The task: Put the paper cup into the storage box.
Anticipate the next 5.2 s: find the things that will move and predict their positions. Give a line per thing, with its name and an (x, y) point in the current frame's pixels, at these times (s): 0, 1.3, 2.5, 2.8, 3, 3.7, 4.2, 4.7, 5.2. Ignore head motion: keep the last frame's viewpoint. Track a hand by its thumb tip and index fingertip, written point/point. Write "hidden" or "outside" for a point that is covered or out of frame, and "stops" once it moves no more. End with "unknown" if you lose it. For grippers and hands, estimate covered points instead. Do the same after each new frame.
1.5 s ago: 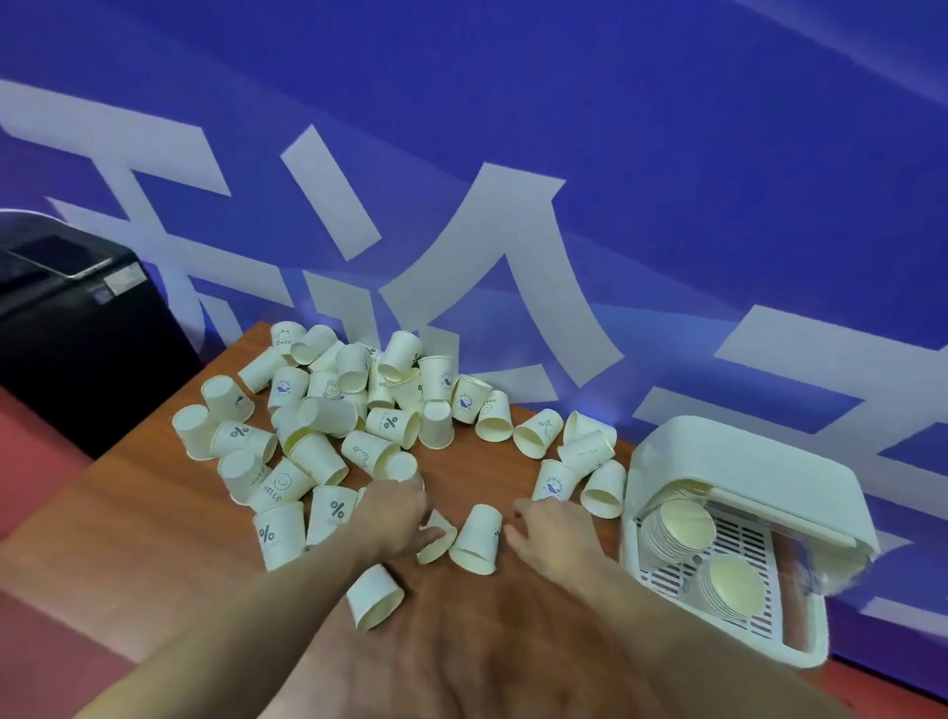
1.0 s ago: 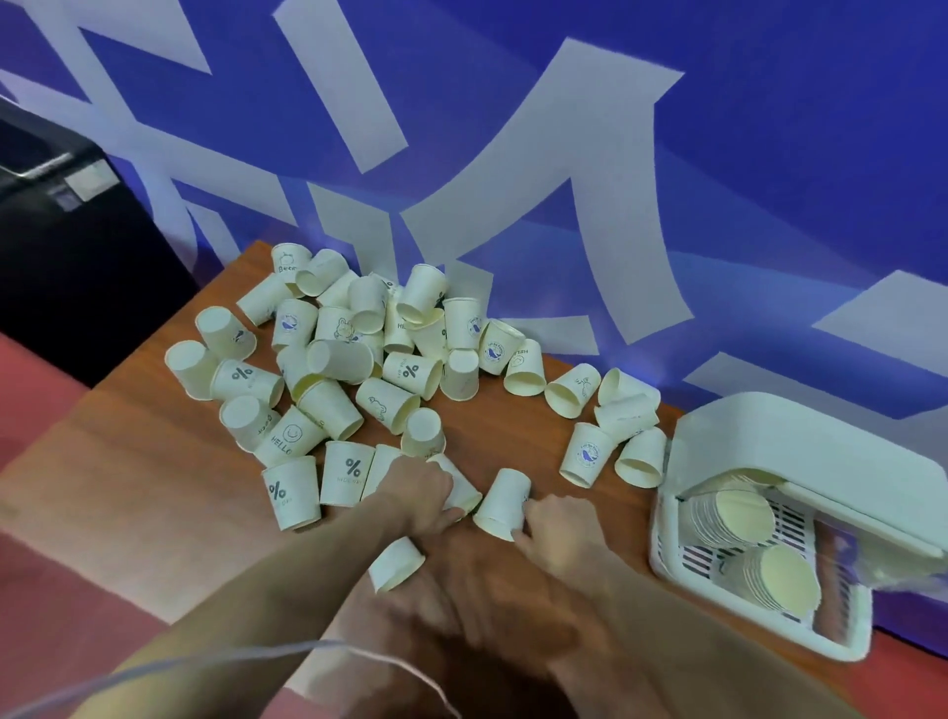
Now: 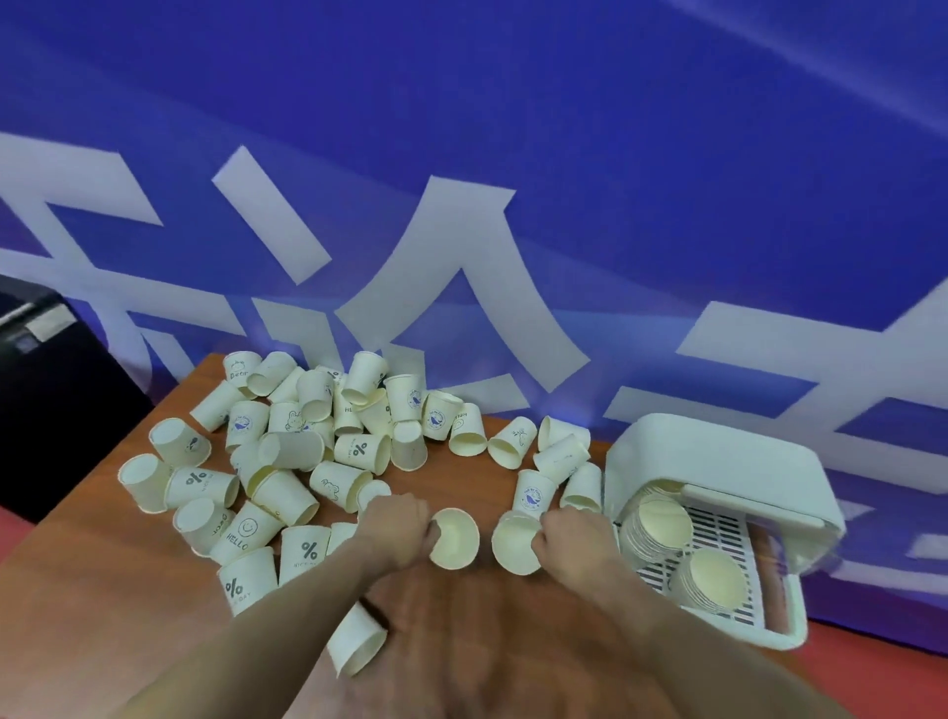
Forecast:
white paper cup: (453, 538) (752, 564) (697, 534) (679, 525) (673, 523) stops
white paper cup: (517, 543) (839, 607) (768, 554) (735, 562) (722, 570) stops
left hand: (438, 517)/(416, 524) (733, 545)/(715, 557) (721, 533)/(687, 530) (703, 560)/(672, 546) (698, 560)/(668, 546) (633, 565)/(606, 555) (478, 621)/(450, 608) (295, 621)/(278, 618) (220, 595)/(207, 608)
right hand: (544, 526)/(550, 527) (891, 640)/(905, 673) (823, 582)/(842, 613) (793, 577)/(798, 601) (780, 575)/(785, 601) (720, 553)/(727, 571) (547, 596)/(547, 582) (380, 573)/(392, 562) (359, 620)/(382, 634)

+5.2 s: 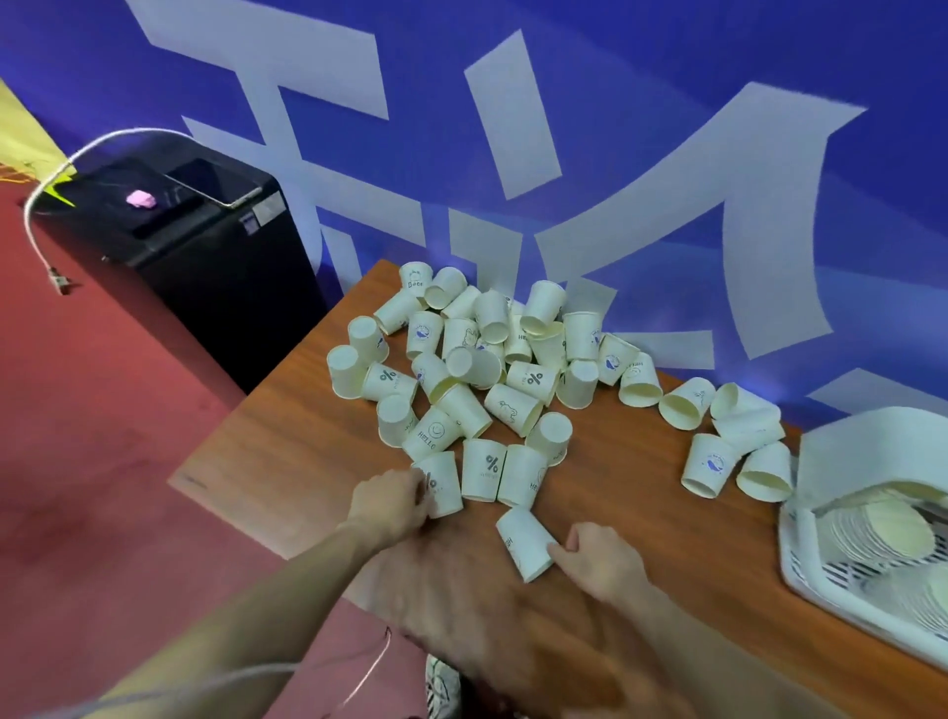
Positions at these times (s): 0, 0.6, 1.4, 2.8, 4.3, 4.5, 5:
paper cup with percent sign: (438, 483) (451, 499) (572, 426) outside outside outside outside
white paper cup: (526, 543) (525, 535) (649, 444) outside outside outside outside
left hand: (430, 489)/(417, 497) (448, 488)/(435, 476) (570, 414)/(548, 414) outside (939, 576)/(898, 557) (921, 568)/(877, 549) (876, 519)/(836, 499)
right hand: (553, 542)/(571, 559) (544, 554)/(542, 565) (671, 462)/(685, 487) outside outside outside outside

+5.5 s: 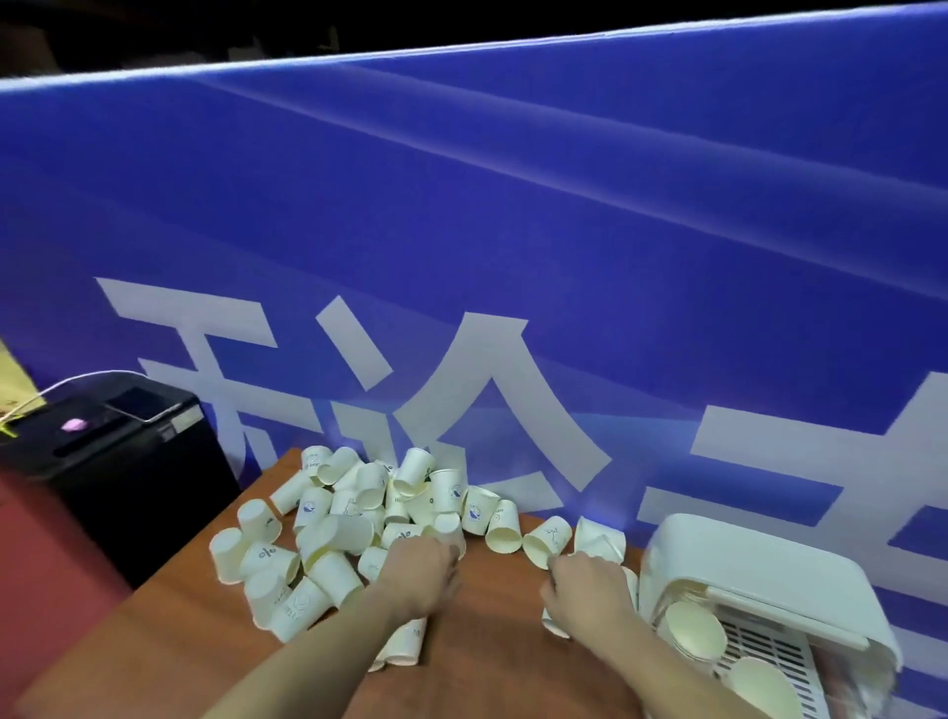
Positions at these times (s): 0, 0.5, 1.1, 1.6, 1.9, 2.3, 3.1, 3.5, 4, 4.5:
white paper cup: (413, 471) (413, 471) (413, 471) (421, 462) (421, 470) (417, 472) (486, 482) (627, 572) (810, 677) (792, 684)
paper cup with blue logo: (446, 491) (446, 491) (446, 491) (446, 491) (446, 491) (445, 487) (535, 486) (683, 583) (870, 693) (866, 702)
left hand: (461, 566)/(449, 557) (293, 540)/(285, 542) (344, 463)/(339, 463) (413, 450)/(408, 444) (416, 464)/(411, 446) (408, 469)/(411, 464) (479, 482)/(478, 484) (628, 583)/(611, 584) (805, 691)/(768, 691) (788, 699)/(764, 693)
right hand: (550, 574)/(555, 574) (359, 534)/(372, 536) (384, 459)/(393, 463) (430, 468)/(439, 465) (434, 474)/(442, 470) (436, 474)/(442, 477) (523, 487)/(534, 505) (674, 593)/(691, 612) (879, 714)/outside (868, 708)/outside

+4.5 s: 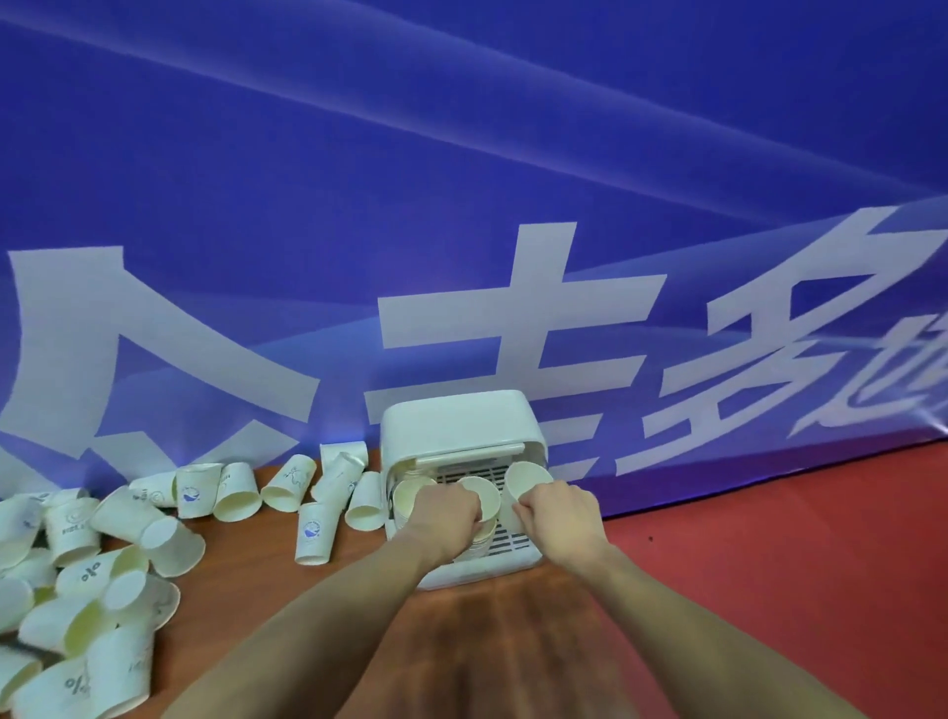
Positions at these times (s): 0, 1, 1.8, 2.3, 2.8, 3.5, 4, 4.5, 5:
white paper cup: (480, 503) hidden (400, 513) hidden hidden hidden hidden hidden hidden
paper cup with blue logo: (524, 488) (481, 483) hidden hidden hidden hidden hidden hidden hidden
paper cup with blue logo: (315, 534) (315, 534) (315, 534) (315, 534) (315, 534) (315, 534) (298, 535) (282, 512) (344, 469)
paper cup with blue logo: (367, 501) (367, 501) (367, 501) (367, 501) (367, 501) (367, 501) (347, 504) (329, 479) (391, 457)
left hand: (478, 515)/(466, 519) (451, 503)/(437, 489) (346, 521)/(326, 505) (291, 510)/(278, 496) (276, 484)/(271, 474) (308, 502)/(301, 492) (304, 506)/(300, 502) (284, 485)/(278, 483) (347, 475)/(338, 477)
right hand: (517, 494)/(532, 510) (482, 492)/(496, 496) (403, 478)/(414, 478) (349, 470)/(363, 468) (319, 462)/(332, 463) (350, 495)/(350, 487) (356, 470)/(351, 476) (348, 456)/(351, 449) (414, 444)/(427, 439)

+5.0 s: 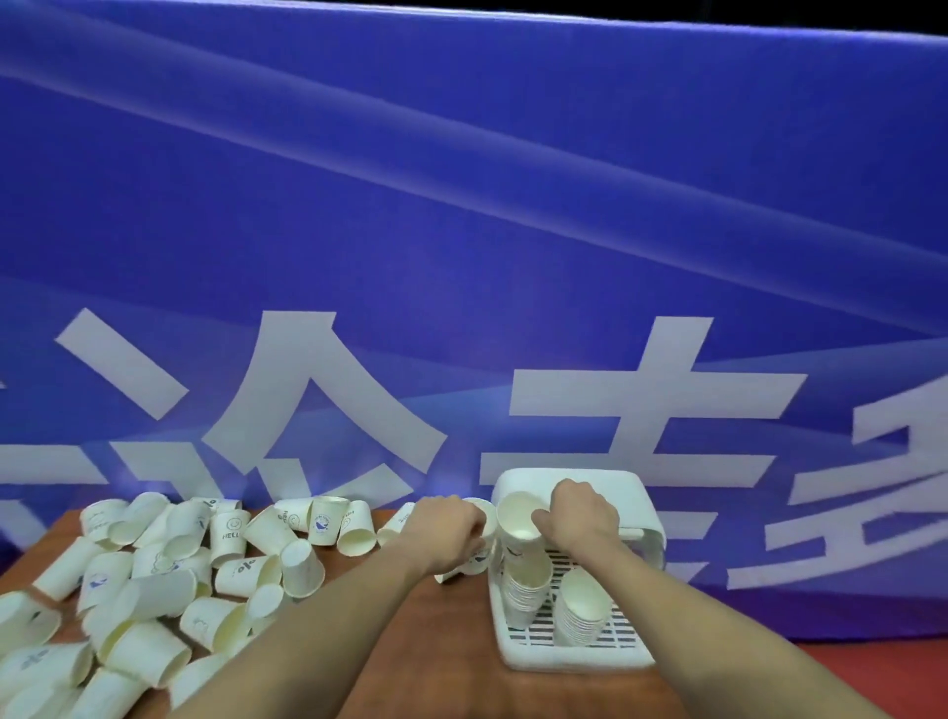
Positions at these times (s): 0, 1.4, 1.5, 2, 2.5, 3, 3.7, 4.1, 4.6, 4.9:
paper cup with blue logo: (477, 525) (591, 600) (594, 598) (544, 572) (530, 571) stops
paper cup with blue logo: (520, 520) (647, 573) (645, 561) (601, 557) (588, 592) (591, 594) hidden hidden hidden hidden
stack of paper cups: (581, 608) (581, 608) (581, 608) (581, 608) (581, 608) (581, 608) (587, 606) (588, 594) (585, 581) (583, 574)
left hand: (482, 531)/(471, 531) (599, 617)/(593, 598) (601, 611)/(596, 585) (554, 582)/(540, 581) (550, 616)/(538, 616) (577, 595)/(553, 615) (580, 605)/(569, 617) (581, 609)/(593, 608) unknown
right hand: (545, 511)/(558, 509) (675, 568)/(692, 584) (670, 559)/(691, 572) (628, 551)/(640, 560) (619, 590)/(623, 594) (604, 571)/(623, 594) (607, 585)/(601, 607) (609, 572)/(599, 595) unknown

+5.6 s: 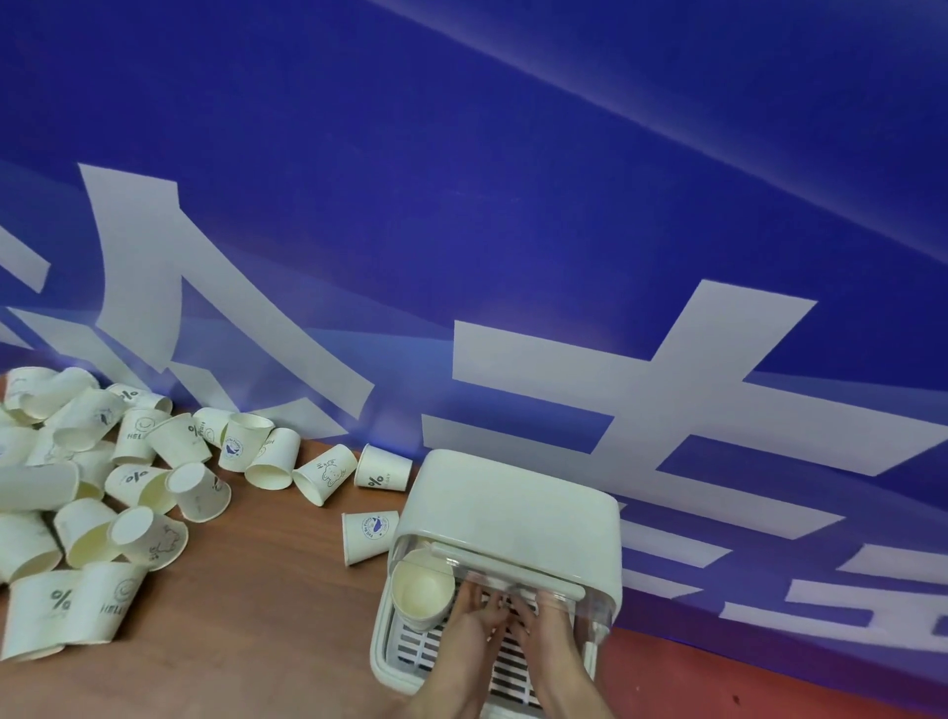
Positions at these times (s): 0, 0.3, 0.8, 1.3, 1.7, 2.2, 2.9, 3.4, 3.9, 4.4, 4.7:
left hand: (505, 629)/(499, 573) (501, 624)/(500, 564) (508, 625)/(510, 570) (501, 622)/(490, 560) (489, 639)/(489, 622) (430, 652)/(440, 628) (145, 574)/(183, 491) (236, 447)/(243, 429) (285, 466)/(273, 472) (311, 467)/(301, 484) (314, 466)/(303, 469)
right hand: (531, 591)/(519, 574) (531, 585)/(510, 570) (533, 587)/(515, 573) (525, 595)/(500, 578) (520, 588)/(514, 590) (470, 617)/(436, 641) (240, 513)/(255, 514) (284, 457)/(301, 464) (321, 484)/(338, 490) (344, 516)/(363, 511) (353, 505)/(369, 500)

